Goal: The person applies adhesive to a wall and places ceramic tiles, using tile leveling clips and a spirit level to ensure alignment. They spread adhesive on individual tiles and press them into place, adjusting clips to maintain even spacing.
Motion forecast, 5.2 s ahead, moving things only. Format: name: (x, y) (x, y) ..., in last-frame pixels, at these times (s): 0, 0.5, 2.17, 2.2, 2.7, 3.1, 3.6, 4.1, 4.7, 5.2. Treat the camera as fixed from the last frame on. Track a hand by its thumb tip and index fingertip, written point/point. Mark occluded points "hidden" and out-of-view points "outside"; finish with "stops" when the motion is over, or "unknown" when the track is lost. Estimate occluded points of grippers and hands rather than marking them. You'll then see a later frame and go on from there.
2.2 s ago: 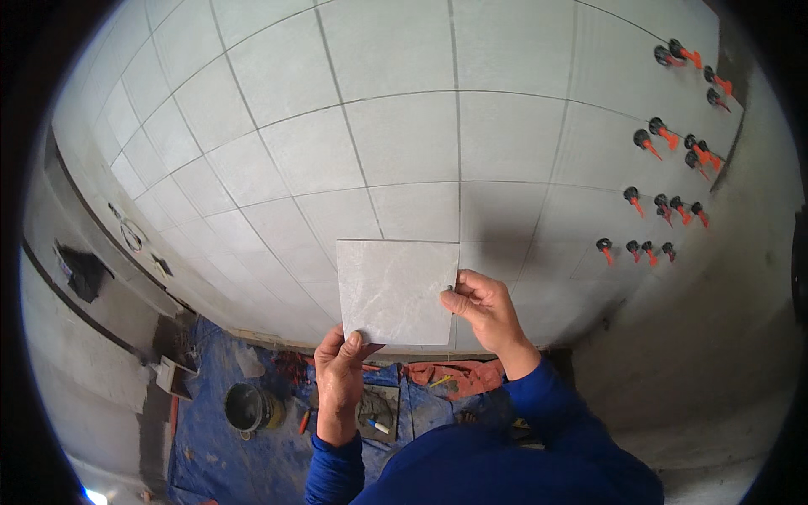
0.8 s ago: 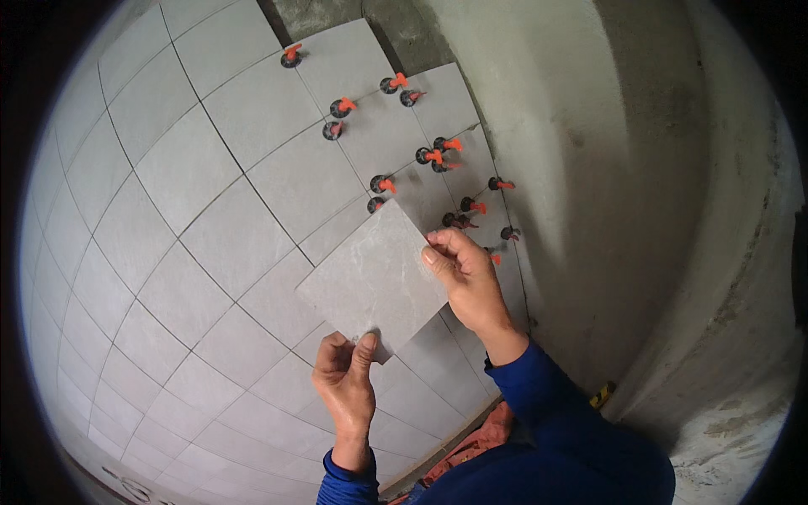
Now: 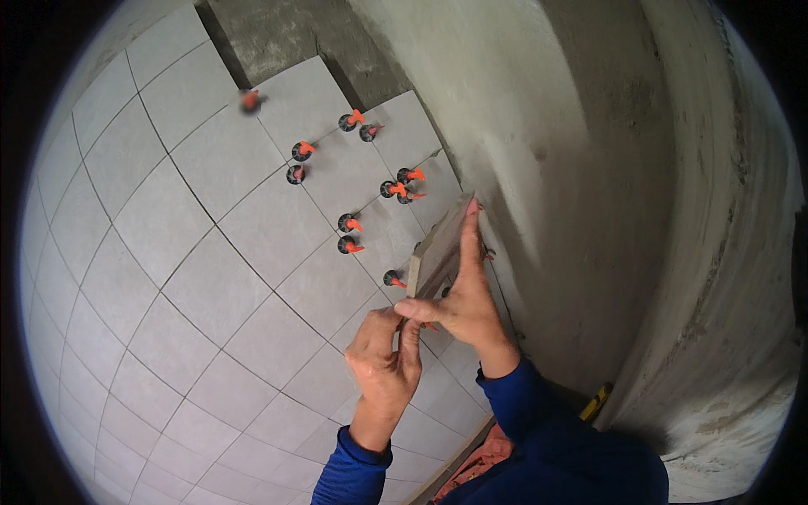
light grey ceramic tile: (439, 250) (439, 53) (367, 66) (366, 67) (371, 66) (373, 67) (371, 69) (374, 68) (373, 72) (381, 62)
left hand: (412, 313)/(403, 308) (263, 355)/(242, 342) (266, 372)/(251, 356) (266, 372)/(251, 356) (265, 370)/(252, 354) (263, 371)/(253, 355) (262, 369)/(253, 355) (262, 372)/(253, 357) (267, 373)/(253, 359) (271, 374)/(257, 359)
right hand: (393, 315)/(476, 204) (398, 61)/(479, 24) (338, 82)/(390, 24) (337, 83)/(389, 26) (342, 82)/(378, 25) (342, 79)/(370, 28) (340, 77)/(349, 43) (346, 82)/(372, 30) (356, 81)/(355, 41) (380, 41)/(375, 24)

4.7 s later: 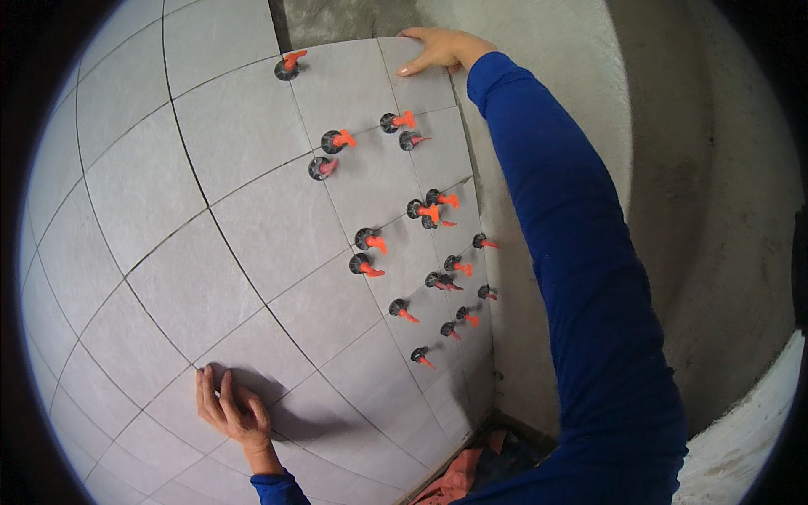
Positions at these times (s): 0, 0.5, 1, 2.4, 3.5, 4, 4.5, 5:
light grey ceramic tile: (418, 73) (429, 65) (429, 397) outside outside outside outside outside
left hand: (239, 391)/(225, 373) (245, 394)/(230, 375) outside outside outside outside outside outside
right hand: (400, 77)/(407, 35) (437, 43)/(434, 24) (430, 404)/(424, 380) outside outside outside outside outside

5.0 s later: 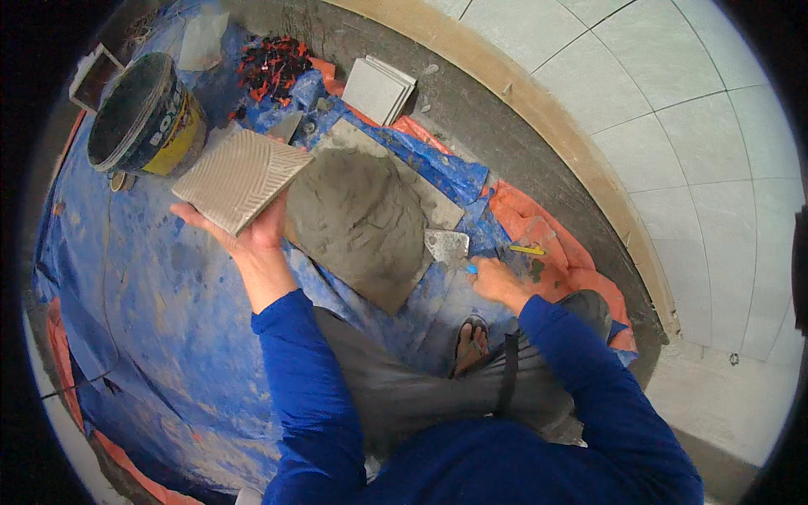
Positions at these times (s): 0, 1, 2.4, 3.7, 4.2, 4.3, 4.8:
light grey ceramic tile: (242, 177) (276, 171) (251, 171) (327, 182) (279, 174) (288, 173) (316, 177)
trowel with blue and white handle: (465, 261) (450, 215) (460, 228) (408, 197) (488, 144) (455, 144) (410, 114)
left hand: (172, 215)/(231, 136) (212, 179)/(257, 138) (180, 194)/(214, 145) (257, 172)/(301, 139) (209, 178)/(256, 135) (217, 173)/(269, 131) (239, 166)/(302, 123)
right hand: (472, 274)/(476, 259) (464, 250)/(463, 229) (463, 244)/(466, 227) (433, 223)/(428, 194) (521, 209)/(516, 161) (519, 206)/(505, 158) (450, 134)/(440, 100)

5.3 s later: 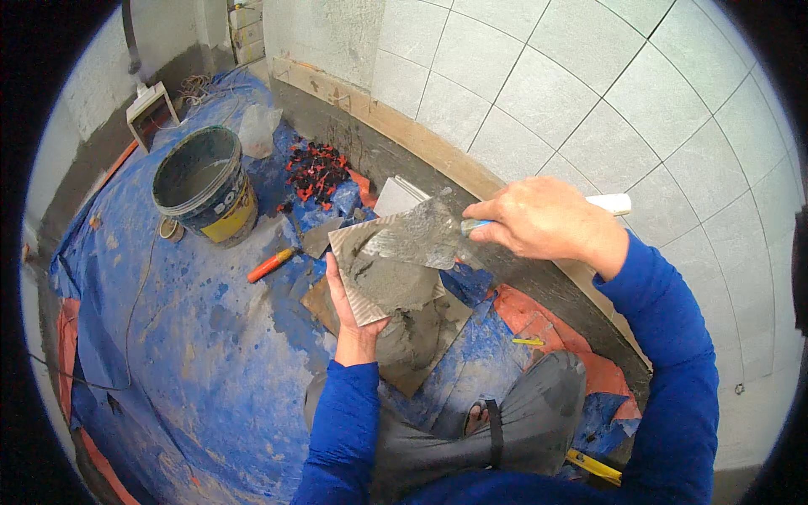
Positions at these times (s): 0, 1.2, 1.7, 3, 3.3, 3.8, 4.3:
light grey ceramic tile: (385, 268) (352, 257) (359, 260) (339, 259) (372, 268) (363, 263) (363, 264)
trowel with blue and white handle: (454, 229) (425, 327) (486, 265) (476, 290) (461, 269) (484, 298) (446, 291)
left hand: (326, 253)/(369, 230) (298, 263)/(324, 232) (303, 253)/(335, 228) (286, 257)/(315, 230) (316, 254)/(353, 234) (307, 258)/(339, 234) (312, 259)/(345, 234)
right hand: (486, 237)/(483, 214) (453, 339)/(450, 322) (523, 288)/(517, 275) (505, 314)/(499, 298) (483, 303)/(481, 276) (506, 328)/(503, 301) (456, 321)/(458, 297)

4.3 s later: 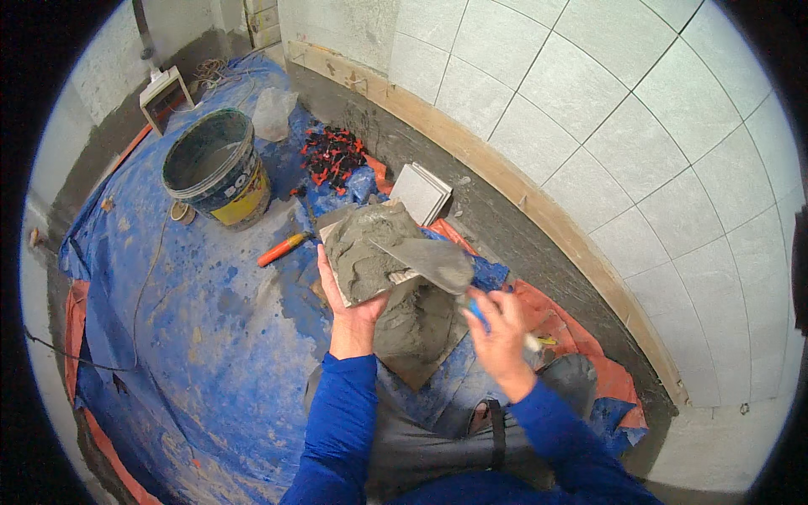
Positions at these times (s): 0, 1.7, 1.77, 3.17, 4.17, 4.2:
light grey ceramic tile: (374, 252) (352, 253) (353, 253) (453, 306) (484, 280) (513, 274)
trowel with blue and white handle: (460, 285) (454, 305) (454, 306) (507, 253) hidden hidden
left hand: (320, 246)/(355, 220) (303, 245)/(334, 220) (304, 243)/(336, 220) (408, 266)/(440, 258) (416, 240)/(456, 217) (436, 233)/(478, 212)
right hand: (468, 317)/(472, 293) (471, 315)/(472, 307) (463, 314)/(465, 307) (521, 271)/(517, 250) (518, 357)/(524, 257) (547, 364)/(555, 247)

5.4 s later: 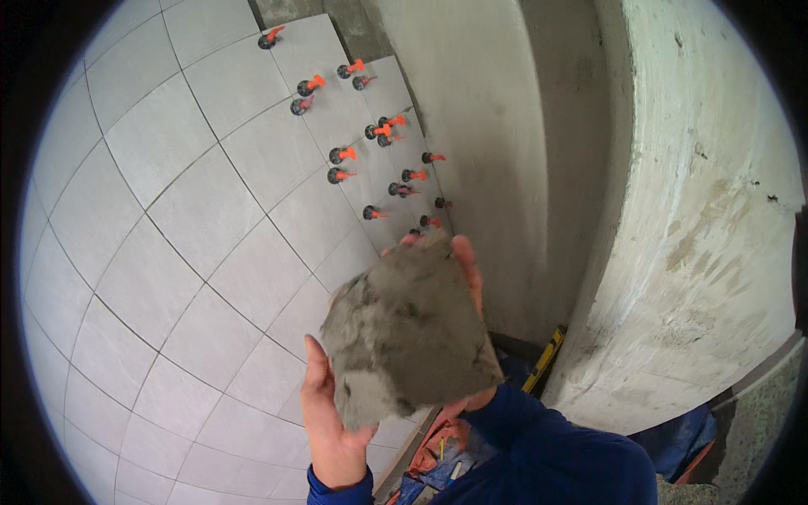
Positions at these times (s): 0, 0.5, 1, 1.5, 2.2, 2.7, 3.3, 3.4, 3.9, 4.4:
light grey ceramic tile: (409, 331) (387, 27) outside outside (385, 1) (376, 18) (228, 67) (216, 72) (155, 76) (116, 50)
left hand: (305, 344)/(345, 320) (243, 340)/(295, 312) (255, 323)/(266, 304) (287, 328)/(277, 317) (285, 323)/(278, 316) (272, 310)/(275, 304) (199, 132)/(161, 128) (195, 137)/(142, 127) (146, 159)/(154, 69) unknown
right hand: (466, 409)/(447, 238) outside outside outside outside outside (296, 2)/(254, 37) (274, 2)/(231, 41) outside/(177, 33) unknown

